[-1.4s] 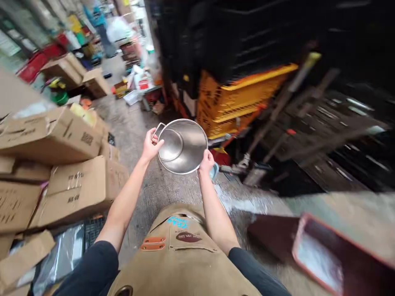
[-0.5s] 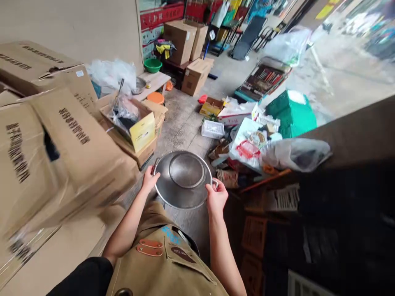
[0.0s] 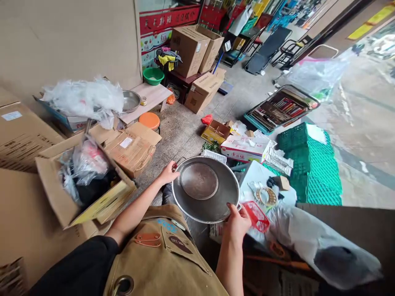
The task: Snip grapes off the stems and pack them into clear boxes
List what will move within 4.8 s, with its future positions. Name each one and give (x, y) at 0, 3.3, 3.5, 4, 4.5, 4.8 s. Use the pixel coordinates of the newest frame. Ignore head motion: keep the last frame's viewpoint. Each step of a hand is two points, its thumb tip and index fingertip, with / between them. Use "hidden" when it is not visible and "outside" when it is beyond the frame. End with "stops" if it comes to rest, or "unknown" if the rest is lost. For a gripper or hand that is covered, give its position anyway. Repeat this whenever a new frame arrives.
stainless steel pot: (206, 190) hidden hidden hidden hidden (140, 81)
large brown cardboard box: (31, 226) (31, 226) (31, 226) (31, 226) outside outside
left hand: (179, 175)/(177, 169) (221, 154)/(221, 154) (219, 183)/(214, 188) outside/(208, 289) outside unknown
right hand: (228, 204)/(232, 204) (181, 145)/(179, 142) (179, 159)/(177, 160) outside outside outside

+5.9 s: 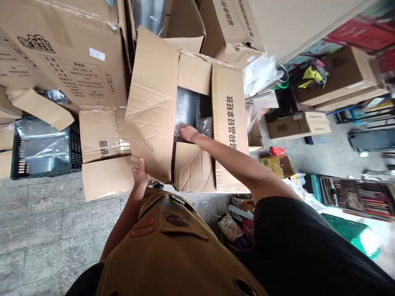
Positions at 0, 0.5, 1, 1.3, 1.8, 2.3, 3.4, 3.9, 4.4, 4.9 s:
large brown cardboard box: (188, 122) (189, 124) (185, 122) (182, 121) (207, 128) (184, 122) (254, 139) (254, 139) hidden hidden
bagged stack of clear containers: (187, 111) (193, 120) (209, 132) (208, 131) (217, 133) (217, 133) (217, 133) hidden hidden hidden
green and yellow carton of bags: (253, 127) (253, 127) (253, 127) (253, 127) (253, 127) (253, 127) (253, 130) (258, 131) (289, 124) hidden
right hand: (178, 137)/(177, 132) (204, 118)/(207, 130) (224, 158)/(229, 165) (214, 169)/(208, 171) (263, 205)/(251, 203) (253, 209)/(245, 208) (304, 170)/(285, 168) (257, 148)/(251, 147) (274, 143)/(277, 146) (319, 154)/(318, 156)

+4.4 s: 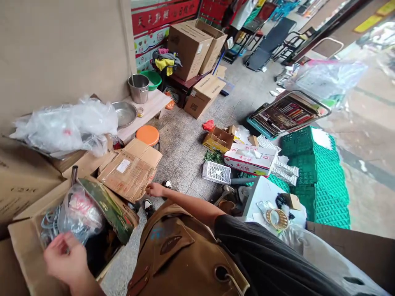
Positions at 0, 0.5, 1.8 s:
left hand: (116, 230)/(114, 217) (187, 143)/(186, 144) (232, 85)/(229, 87)
right hand: (142, 192)/(146, 194) (202, 147)/(202, 149) (243, 107)/(241, 109)

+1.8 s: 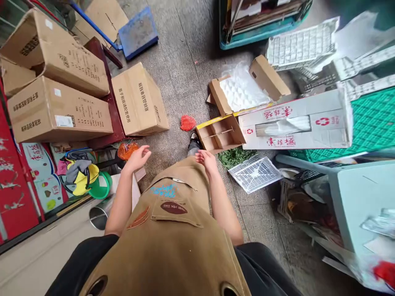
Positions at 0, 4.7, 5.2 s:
small brown cardboard box: (140, 100) (140, 100) (155, 124)
right hand: (198, 149)/(199, 152) outside unknown

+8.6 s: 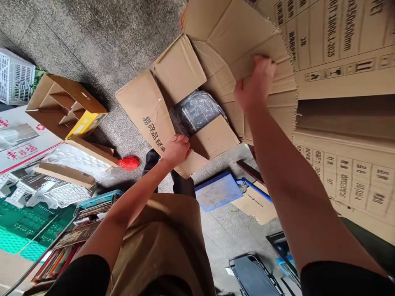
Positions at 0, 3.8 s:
small brown cardboard box: (194, 103) outside
right hand: (236, 84)/(249, 63) outside

